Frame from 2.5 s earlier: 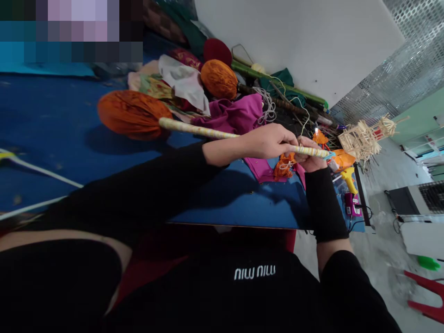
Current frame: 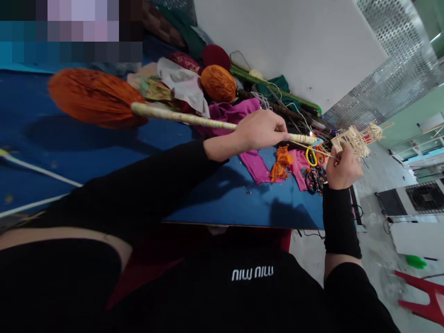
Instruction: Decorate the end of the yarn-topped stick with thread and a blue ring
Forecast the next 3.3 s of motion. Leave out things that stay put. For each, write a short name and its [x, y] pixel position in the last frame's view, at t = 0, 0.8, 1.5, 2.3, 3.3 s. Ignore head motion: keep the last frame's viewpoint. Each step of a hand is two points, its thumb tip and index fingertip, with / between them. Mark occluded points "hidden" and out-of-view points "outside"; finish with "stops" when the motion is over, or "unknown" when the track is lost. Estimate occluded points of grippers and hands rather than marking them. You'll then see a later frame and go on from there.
yarn-wrapped stick with orange head: [201, 121] [214, 125] [222, 126] [224, 135] [219, 135]
pale yellow thread: [309, 148] [303, 137] [302, 142] [303, 126] [306, 136]
left hand: [288, 136]/[284, 138] [291, 138]/[289, 135] [290, 136]/[290, 137] [287, 154]/[292, 157] [291, 149]/[292, 149]
right hand: [328, 151]/[333, 144] [295, 144]/[290, 155] [292, 146]/[287, 156] [293, 144]/[301, 146] [293, 167]/[287, 166]

